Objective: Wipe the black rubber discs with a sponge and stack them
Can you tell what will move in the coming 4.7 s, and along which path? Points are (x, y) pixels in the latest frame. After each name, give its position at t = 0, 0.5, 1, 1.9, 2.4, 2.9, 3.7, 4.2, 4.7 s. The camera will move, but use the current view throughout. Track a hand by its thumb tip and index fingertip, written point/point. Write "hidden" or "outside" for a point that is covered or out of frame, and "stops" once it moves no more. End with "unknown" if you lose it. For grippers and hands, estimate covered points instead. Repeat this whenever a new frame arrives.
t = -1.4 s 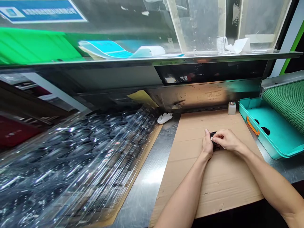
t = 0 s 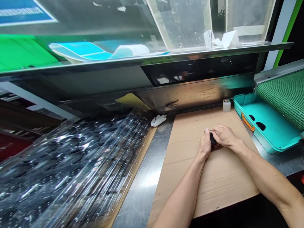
black rubber disc: (213, 140) (204, 131) (198, 131) (190, 171) hidden hidden (197, 173) stops
black rubber disc: hidden hidden hidden outside outside (264, 105) (198, 135) (202, 133) (202, 136)
cream half-round sponge: hidden (219, 137) (219, 137) (219, 137) (219, 137) (219, 137) (212, 132) (196, 136) (198, 137)
left hand: (206, 129)/(217, 138) (211, 133)/(199, 121) (204, 127)/(203, 128) (186, 180)/(190, 162) (287, 92)/(279, 88) (271, 105)/(265, 99) (199, 132)/(199, 128) (194, 130)/(202, 128) (197, 130)/(204, 131)
right hand: (213, 132)/(213, 134) (229, 124)/(229, 126) (229, 125)/(229, 126) (226, 126)/(225, 127) (226, 127)/(225, 127) unknown

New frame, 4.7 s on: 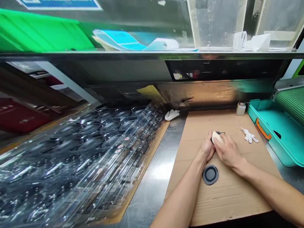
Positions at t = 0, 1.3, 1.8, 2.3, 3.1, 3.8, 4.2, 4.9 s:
black rubber disc: (216, 136) (210, 134) (215, 137) (218, 142) (219, 142) (216, 139) (214, 137) (218, 145)
cream half-round sponge: (217, 137) (237, 143) stops
small white cloth: (249, 136) (242, 131) (217, 135) (221, 135) (223, 136) (219, 143) (226, 132) hidden
left hand: (212, 129)/(218, 131) (203, 128)/(212, 126) (213, 130)/(220, 131) (217, 131)/(221, 136) (218, 132)/(223, 137) (215, 132)/(221, 135) (211, 130)/(219, 131) (217, 131)/(222, 145)
right hand: (218, 140)/(215, 134) (240, 130)/(240, 131) (218, 138)/(216, 138) (219, 136)/(219, 137) (222, 137)/(221, 137) (218, 143)/(216, 143) (225, 134)/(223, 135) (220, 141)/(220, 141)

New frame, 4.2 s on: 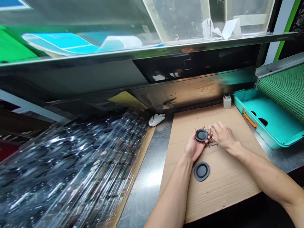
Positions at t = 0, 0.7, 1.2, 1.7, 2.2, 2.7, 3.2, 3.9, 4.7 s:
black rubber disc: (201, 135) (206, 142) (205, 142) (206, 143) (198, 138) (202, 140) (200, 139) (198, 137) (197, 135)
cream half-round sponge: (224, 137) (224, 137) (224, 137) (224, 137) (224, 137) (224, 137) (224, 137) (224, 137) (215, 137)
small white cloth: (210, 128) hidden hidden hidden (210, 131) (205, 138) (205, 142) (206, 141) (241, 134)
left hand: (196, 129)/(205, 128) (202, 128)/(210, 141) (201, 128)/(210, 141) (201, 128)/(210, 142) (190, 132)/(205, 134) (193, 128)/(208, 138) (187, 130)/(204, 142) unknown
right hand: (211, 130)/(210, 131) (208, 137)/(208, 137) (207, 137)/(207, 137) (206, 138)/(207, 138) (210, 130)/(208, 130) (203, 137)/(202, 139) (200, 144)/(199, 145) (205, 141)/(205, 142) (215, 137)/(215, 133)

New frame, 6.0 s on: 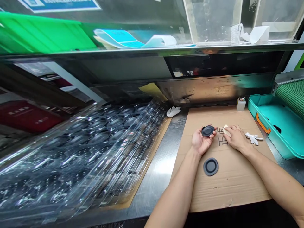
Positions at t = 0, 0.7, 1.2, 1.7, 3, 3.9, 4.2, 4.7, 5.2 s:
black rubber disc: (208, 130) (209, 130) (210, 130) (210, 129) (208, 125) stops
black rubber disc: (277, 129) (277, 129) (277, 129) (277, 129) (277, 129) (288, 132) (293, 131) (219, 129) (214, 129)
cream half-round sponge: (227, 130) (226, 130) (226, 130) (226, 130) (226, 130) hidden hidden (227, 130) (212, 131)
left hand: (204, 127)/(211, 125) (219, 132)/(207, 119) (219, 132)/(207, 118) (219, 132)/(208, 119) (210, 128)/(207, 119) (286, 131)/(283, 126) (292, 132)/(290, 129) (214, 122)/(222, 122) (208, 124)/(219, 123)

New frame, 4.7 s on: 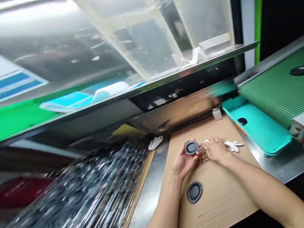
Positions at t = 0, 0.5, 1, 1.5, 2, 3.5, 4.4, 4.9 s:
black rubber disc: (192, 148) (190, 149) (190, 152) (190, 152) (190, 150) (197, 150) (183, 149) (192, 151)
cream half-round sponge: (208, 143) (192, 149) (207, 135) (198, 145) (202, 147) (202, 139) (207, 152) (207, 152)
small white cloth: (233, 146) (233, 146) (233, 146) (233, 146) (233, 146) (233, 146) (214, 138) (193, 148)
left hand: (188, 141)/(197, 139) (184, 144)/(195, 140) (185, 144)/(195, 143) (188, 144)/(195, 142) (186, 144)/(193, 142) (194, 146)/(201, 143) (178, 147)/(186, 141) (189, 146)/(195, 143)
right hand: (207, 149)/(207, 146) (190, 157)/(187, 151) (201, 142)/(202, 137) (195, 153)/(193, 147) (197, 155)/(197, 142) (197, 146)/(202, 140) (215, 139)/(217, 141) (196, 150)/(196, 147)

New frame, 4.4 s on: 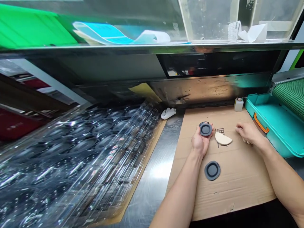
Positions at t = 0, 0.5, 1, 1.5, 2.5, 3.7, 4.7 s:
black rubber disc: (206, 129) (216, 133) (216, 133) (217, 134) (215, 139) (211, 139) (205, 133)
small white cloth: (237, 128) (218, 131) (216, 136) (218, 132) (219, 130) (227, 133) hidden
left hand: (199, 126)/(208, 123) (211, 128)/(218, 127) (212, 128)/(218, 127) (215, 129)/(219, 131) (209, 128)/(222, 137) (205, 128)/(219, 136) (200, 128)/(211, 127)
right hand: (237, 130)/(236, 132) (218, 134)/(217, 131) (217, 137)/(216, 138) (220, 134)/(219, 135) (221, 131)/(218, 129) (227, 133)/(226, 134) (223, 140)/(225, 134)

